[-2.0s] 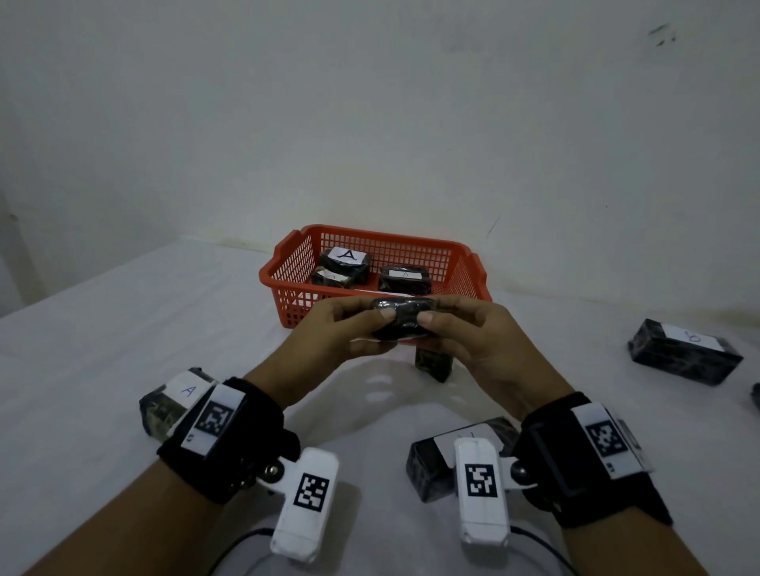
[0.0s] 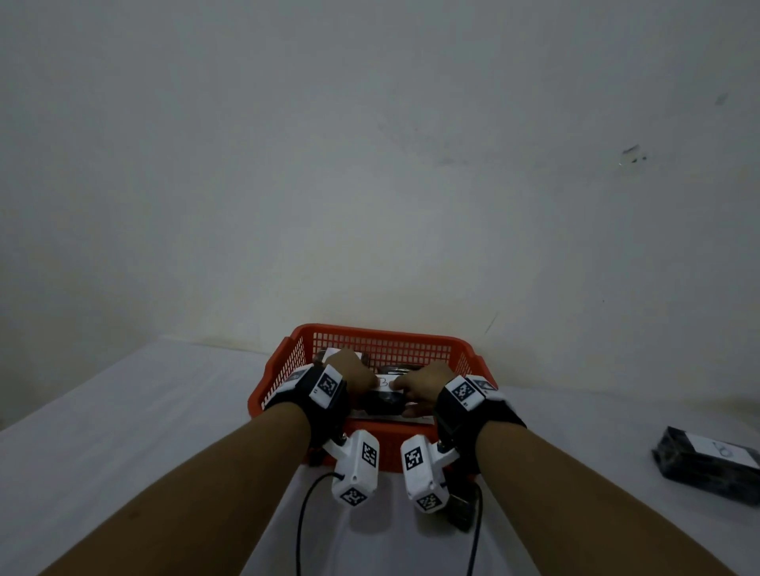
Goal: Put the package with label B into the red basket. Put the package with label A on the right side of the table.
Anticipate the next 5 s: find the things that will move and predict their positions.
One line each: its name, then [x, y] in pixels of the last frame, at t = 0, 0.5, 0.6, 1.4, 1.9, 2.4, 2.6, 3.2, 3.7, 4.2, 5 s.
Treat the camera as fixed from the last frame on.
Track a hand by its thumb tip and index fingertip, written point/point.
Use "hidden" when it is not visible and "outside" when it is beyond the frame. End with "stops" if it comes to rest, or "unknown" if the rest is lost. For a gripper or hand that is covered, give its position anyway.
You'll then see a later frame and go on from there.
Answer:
chunky dark green package labeled A: outside outside outside outside outside outside outside [380, 490] [482, 473] [493, 494] [488, 493]
right hand: [392, 392]/[403, 393] [393, 395]/[406, 392] [393, 397]/[407, 395] [392, 371]/[401, 355] [227, 544]/[263, 454] outside outside/[186, 575] [395, 485]/[387, 461] [488, 455]/[471, 453] [512, 483]/[488, 460] [503, 501]/[479, 461]

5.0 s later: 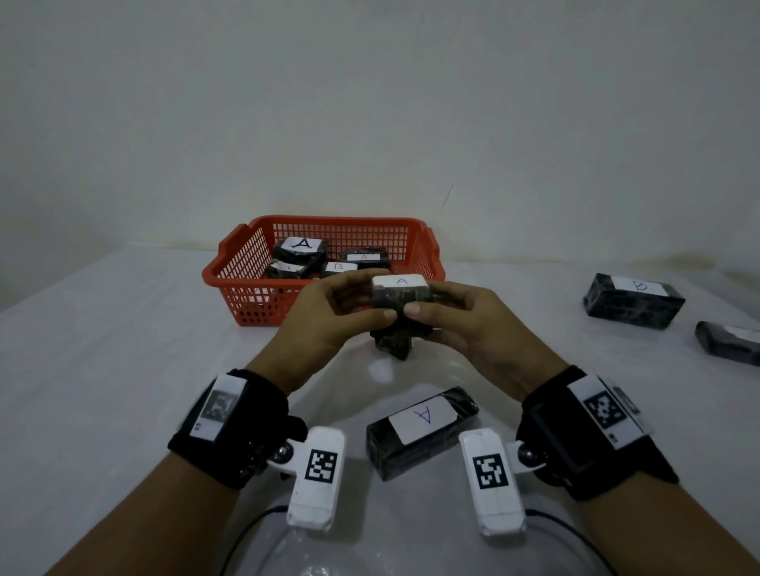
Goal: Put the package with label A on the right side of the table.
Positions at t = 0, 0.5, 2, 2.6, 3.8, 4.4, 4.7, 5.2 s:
chunky dark green package labeled A: [400, 304] [403, 314] [410, 318] [410, 314] [409, 321] [408, 307] [410, 303] [403, 304]
left hand: [386, 317]/[386, 273] [392, 301]/[399, 283] [397, 309]/[406, 298] [399, 314]/[399, 281] [392, 305]/[404, 293] [391, 330]/[395, 274] [404, 322]/[395, 268] [387, 304]/[388, 271]
right hand: [411, 308]/[403, 291] [410, 305]/[402, 296] [421, 307]/[409, 301] [419, 318]/[406, 296] [418, 310]/[403, 298] [438, 283]/[407, 296] [426, 306]/[413, 288] [412, 314]/[406, 289]

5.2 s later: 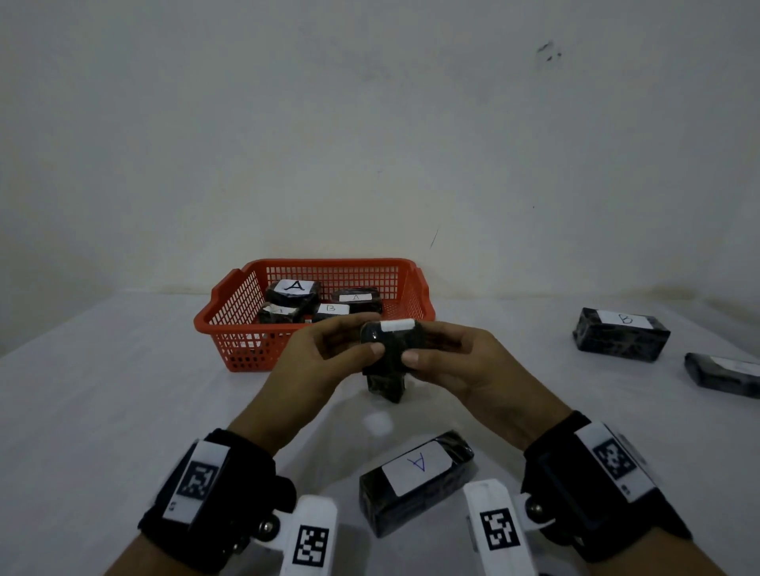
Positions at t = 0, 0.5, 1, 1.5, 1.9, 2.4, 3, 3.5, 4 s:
chunky dark green package labeled A: [393, 347] [393, 352] [398, 357] [402, 356] [405, 362] [392, 343] [451, 340] [620, 370] [661, 400]
left hand: [377, 348]/[378, 315] [380, 369]/[380, 316] [385, 356]/[382, 307] [391, 359]/[388, 311] [388, 356]/[394, 343] [370, 333]/[388, 341] [435, 313]/[443, 317] [605, 347]/[602, 358] [655, 378]/[643, 379]
right hand: [402, 358]/[396, 332] [408, 355]/[398, 326] [410, 355]/[404, 334] [415, 346]/[402, 345] [412, 341]/[403, 343] [402, 366]/[401, 328] [468, 319]/[452, 333] [641, 350]/[632, 355] [679, 382]/[684, 393]

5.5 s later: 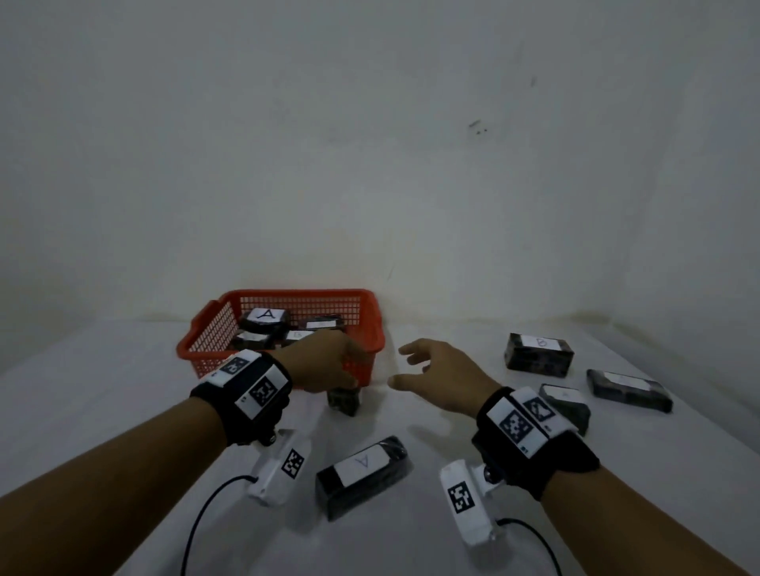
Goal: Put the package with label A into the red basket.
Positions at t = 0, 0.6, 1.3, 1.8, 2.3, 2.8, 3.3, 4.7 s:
small dark package labeled A: [344, 399] [345, 395] [332, 363] [295, 353] [293, 358] [297, 362] [301, 364] [301, 369]
left hand: [359, 379]/[371, 359] [339, 399]/[348, 390] [324, 367]/[329, 351] [282, 353]/[288, 335] [285, 369]/[286, 343] [284, 367]/[289, 346] [295, 380]/[292, 340] [285, 364]/[295, 356]
right hand: [388, 377]/[400, 347] [347, 415]/[349, 399] [339, 359]/[338, 353] [299, 349]/[301, 336] [295, 365]/[299, 347] [307, 366]/[303, 351] [312, 360]/[311, 350] [310, 366]/[310, 357]

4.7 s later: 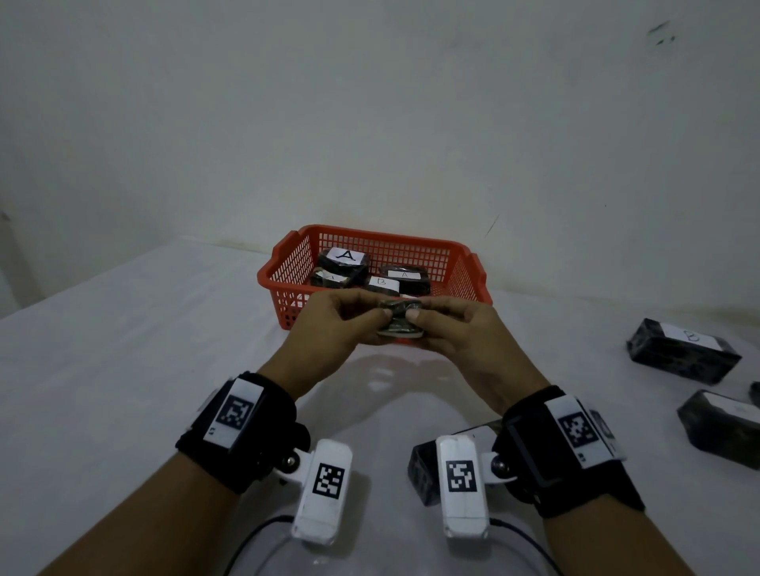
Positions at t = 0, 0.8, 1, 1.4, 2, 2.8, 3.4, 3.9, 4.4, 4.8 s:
small dark package labeled A: [400, 318] [404, 313] [404, 313] [399, 313] [400, 315] [408, 314] [403, 310] [404, 325] [372, 274] [343, 286]
left hand: [383, 310]/[394, 302] [382, 312]/[396, 291] [383, 309]/[395, 289] [389, 313]/[400, 298] [391, 332]/[393, 288] [399, 319]/[402, 289] [391, 323]/[397, 280] [376, 308]/[395, 276] [295, 239]/[276, 240] [288, 250]/[289, 262]
right hand: [413, 316]/[410, 307] [424, 310]/[416, 298] [419, 312]/[410, 300] [412, 315]/[407, 301] [409, 312]/[401, 306] [418, 313]/[412, 298] [405, 321]/[397, 301] [414, 310]/[406, 299] [379, 265]/[380, 264] [345, 279]/[360, 289]

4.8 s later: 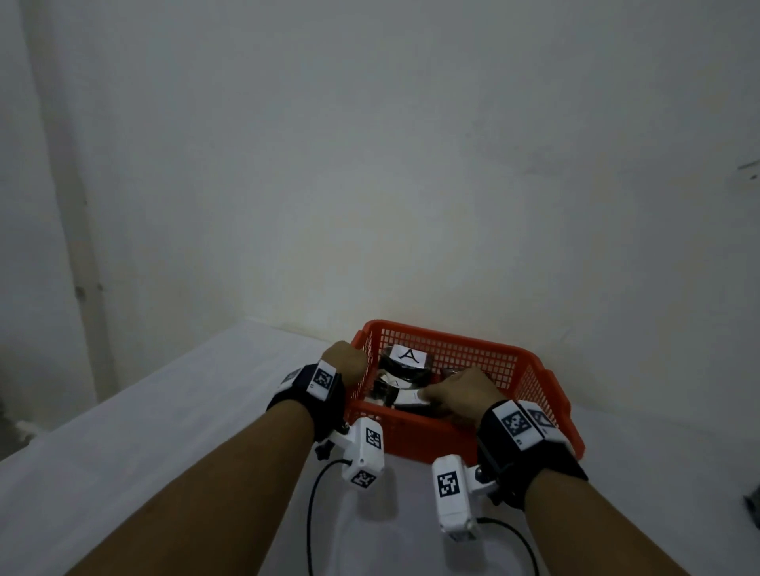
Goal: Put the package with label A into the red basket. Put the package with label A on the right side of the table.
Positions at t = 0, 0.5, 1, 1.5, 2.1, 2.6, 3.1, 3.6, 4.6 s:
long dark package labeled A: outside outside outside outside outside outside outside [546, 477] [535, 481]
left hand: [357, 354]/[355, 363] [358, 358]/[353, 363] [358, 364]/[357, 364] [358, 362]/[355, 366] [414, 364]/[404, 346] outside/[550, 569] outside [545, 489]/[553, 475] [532, 499]/[542, 474]
right hand: [415, 394]/[429, 404] [411, 408]/[428, 411] [407, 413]/[426, 411] [424, 393]/[435, 405] [566, 502]/[557, 426] outside outside [615, 509]/[596, 487] [596, 522]/[587, 492]

